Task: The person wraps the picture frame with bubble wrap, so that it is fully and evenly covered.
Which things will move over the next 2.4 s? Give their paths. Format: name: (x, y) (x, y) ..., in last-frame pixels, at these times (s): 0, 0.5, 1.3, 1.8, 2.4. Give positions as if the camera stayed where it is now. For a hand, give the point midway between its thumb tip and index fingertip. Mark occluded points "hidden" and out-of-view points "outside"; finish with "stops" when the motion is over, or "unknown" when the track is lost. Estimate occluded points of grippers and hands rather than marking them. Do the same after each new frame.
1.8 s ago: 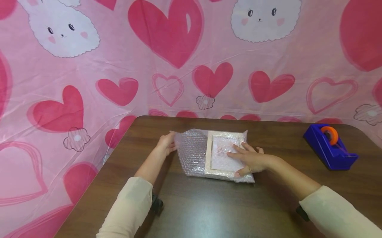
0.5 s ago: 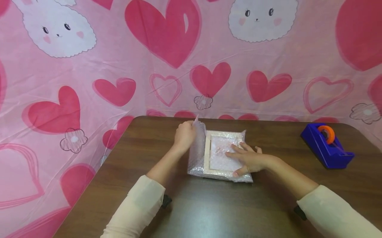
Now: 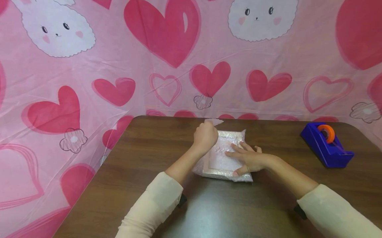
left hand: (213, 132) (228, 142) (226, 141) (225, 143) (223, 147)

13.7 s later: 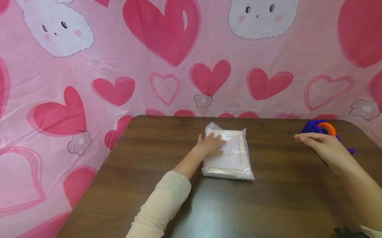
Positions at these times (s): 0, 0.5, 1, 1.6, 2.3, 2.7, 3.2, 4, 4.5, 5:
piece of clear tape: (295, 139) (254, 141) (234, 146) (229, 150) (228, 149) stops
right hand: (300, 137) (258, 138) (236, 143) (229, 145) (228, 148) stops

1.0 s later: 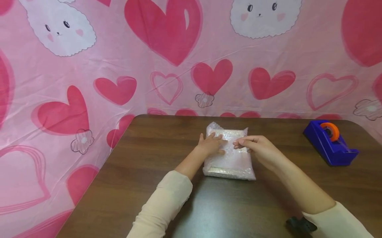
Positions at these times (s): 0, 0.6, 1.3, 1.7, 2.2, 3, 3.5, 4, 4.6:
piece of clear tape: (235, 146) (230, 150) (229, 149) (228, 149) (228, 149) (227, 149) (228, 148) (227, 147) hidden
right hand: (237, 143) (230, 145) (229, 148) stops

